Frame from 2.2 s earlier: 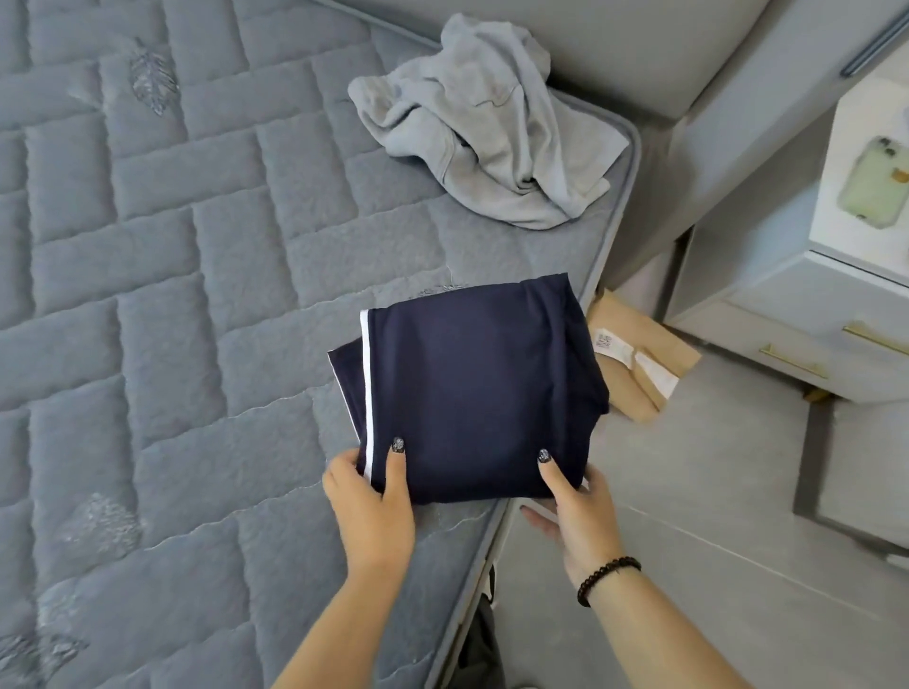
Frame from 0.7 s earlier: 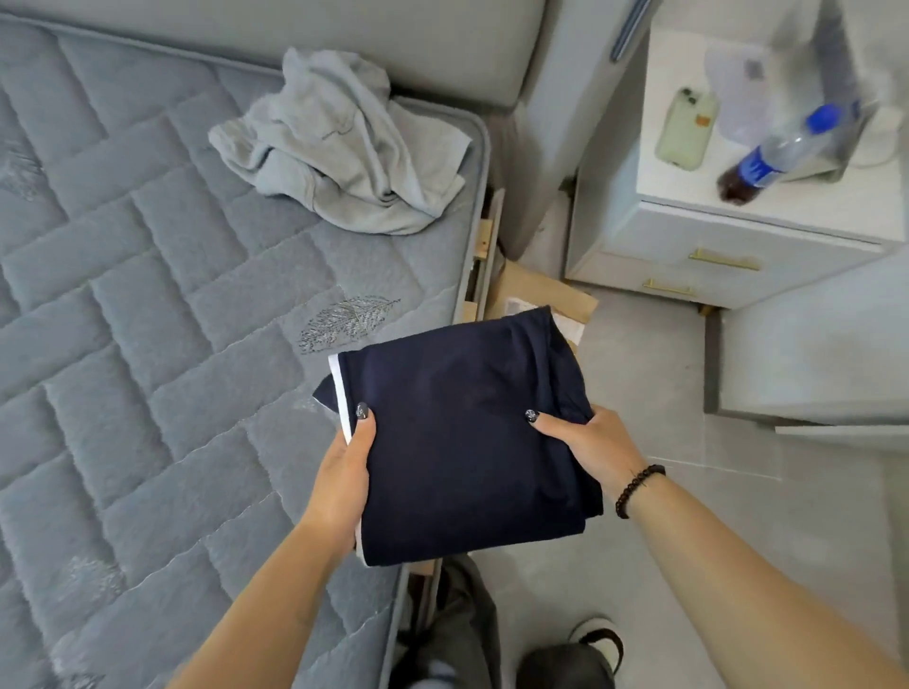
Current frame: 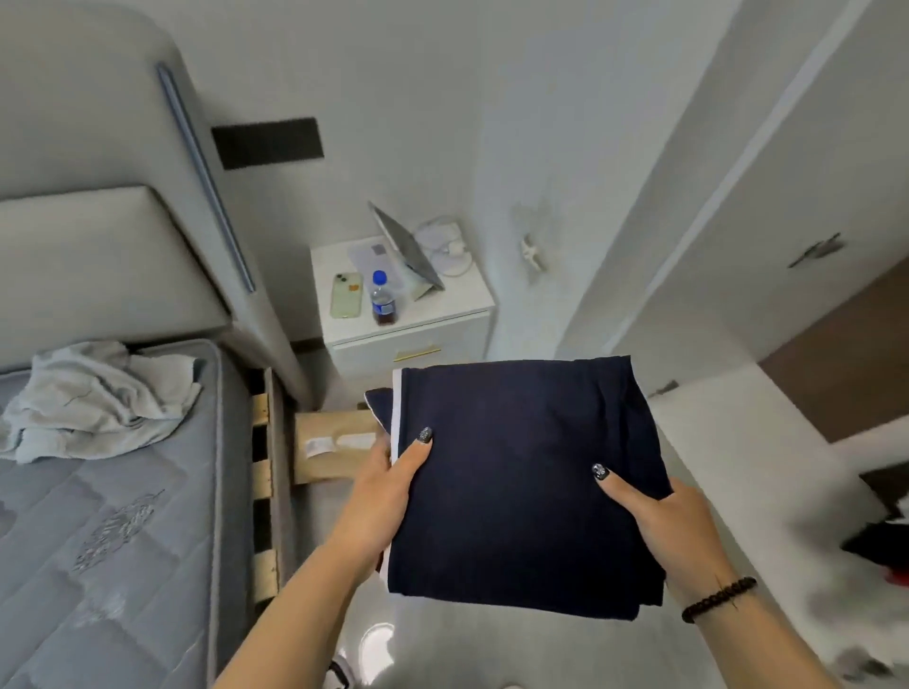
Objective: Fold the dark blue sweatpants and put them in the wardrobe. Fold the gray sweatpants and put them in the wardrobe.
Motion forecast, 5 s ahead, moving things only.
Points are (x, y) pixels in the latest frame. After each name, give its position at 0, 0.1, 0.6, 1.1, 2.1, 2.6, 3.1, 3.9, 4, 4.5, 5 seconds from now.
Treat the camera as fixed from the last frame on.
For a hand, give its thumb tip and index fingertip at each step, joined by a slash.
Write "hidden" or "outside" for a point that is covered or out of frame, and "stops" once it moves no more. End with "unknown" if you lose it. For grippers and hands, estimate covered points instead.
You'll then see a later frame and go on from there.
dark blue sweatpants: (523, 486) (621, 487) outside outside hidden hidden hidden hidden hidden hidden hidden
left hand: (429, 430)/(431, 424) (518, 416)/(514, 415) outside outside unknown
right hand: (594, 469)/(600, 465) (705, 479)/(711, 471) outside unknown

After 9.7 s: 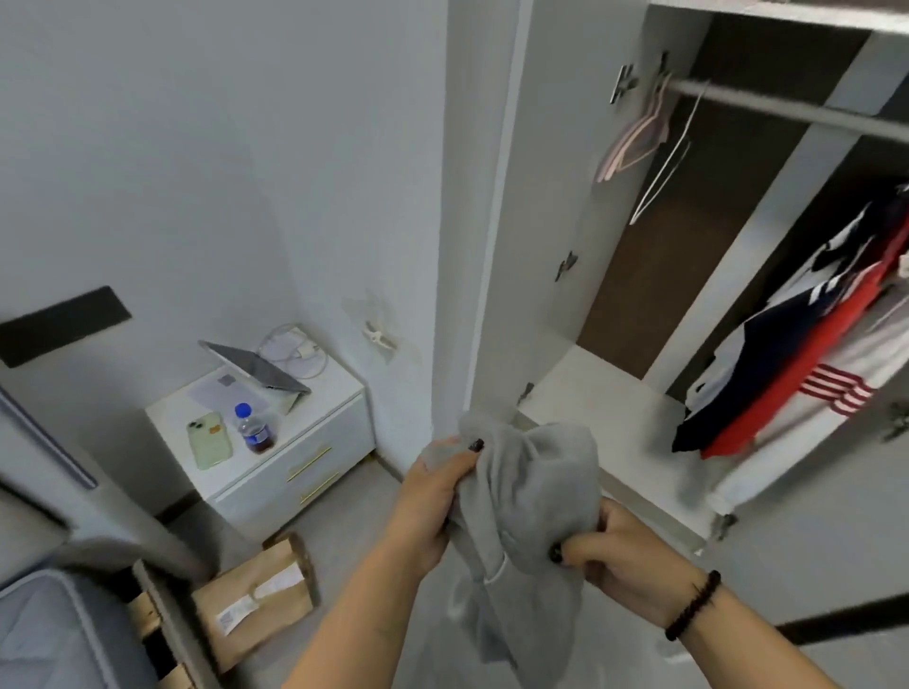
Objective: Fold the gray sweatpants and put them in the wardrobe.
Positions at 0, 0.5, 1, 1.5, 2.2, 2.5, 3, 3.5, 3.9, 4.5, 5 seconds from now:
gray sweatpants: (518, 533) (514, 397) (642, 338) (671, 401) (610, 380) (623, 392) (656, 422) (668, 414) (651, 420) (625, 465) (654, 464)
left hand: (486, 452)/(490, 451) (589, 312)/(593, 305) (709, 195)/(679, 165) (612, 142)/(632, 150) (545, 84)/(538, 132) (581, 165)/(518, 193) (570, 271)/(525, 263) (557, 284)/(530, 266) (577, 286)/(562, 288) (672, 355)/(677, 330) (697, 379)/(730, 344)
right hand: (549, 564)/(524, 516) (604, 380)/(599, 296) (780, 176)/(846, 146) (869, 241)/(886, 282) (802, 379)/outside (856, 384)/outside outside outside outside (717, 364)/(712, 339) (745, 351)/(758, 358)

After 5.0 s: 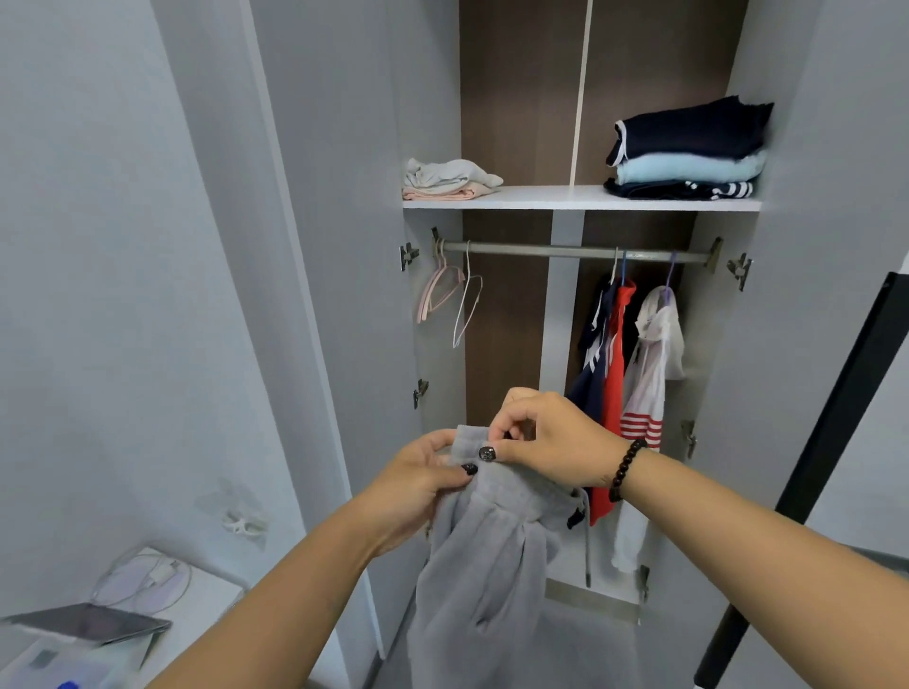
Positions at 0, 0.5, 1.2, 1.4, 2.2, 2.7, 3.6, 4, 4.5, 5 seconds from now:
gray sweatpants: (486, 561) (507, 568) (286, 645) outside outside outside hidden outside outside outside
left hand: (471, 480)/(487, 444) (480, 491)/(474, 453) (168, 573)/(155, 507) outside outside unknown
right hand: (482, 451)/(490, 453) (463, 460)/(478, 455) (348, 559)/(320, 523) (213, 599)/(183, 583) outside outside outside outside outside outside

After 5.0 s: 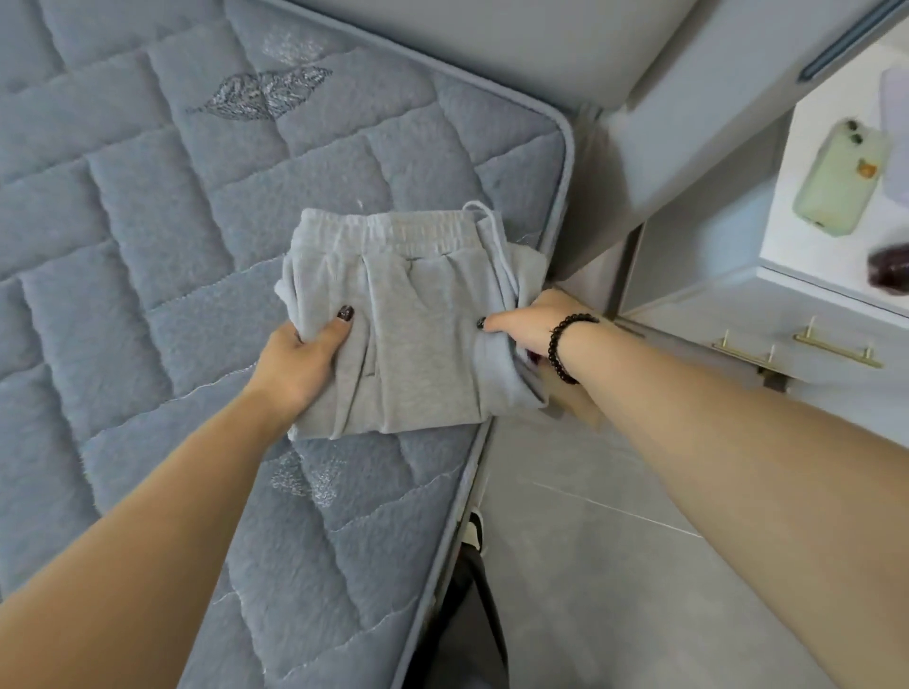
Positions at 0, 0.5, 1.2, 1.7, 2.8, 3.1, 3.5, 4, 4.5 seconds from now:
gray sweatpants: (412, 324) outside hidden hidden hidden hidden hidden hidden hidden
left hand: (351, 307)/(349, 323) (671, 414)/(654, 404) unknown
right hand: (480, 317)/(510, 320) (905, 528)/outside unknown

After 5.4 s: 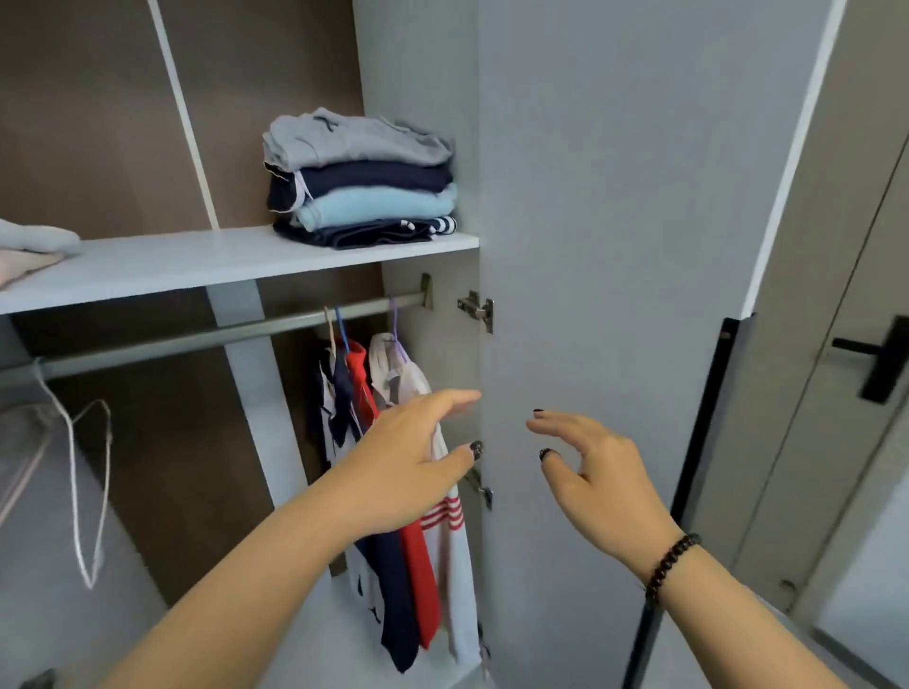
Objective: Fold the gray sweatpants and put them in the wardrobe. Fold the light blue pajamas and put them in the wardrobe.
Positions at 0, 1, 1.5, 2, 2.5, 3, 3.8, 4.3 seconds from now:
left hand: (471, 445)/(481, 384) outside outside outside outside outside outside outside
right hand: (546, 448)/(525, 414) outside outside outside unknown

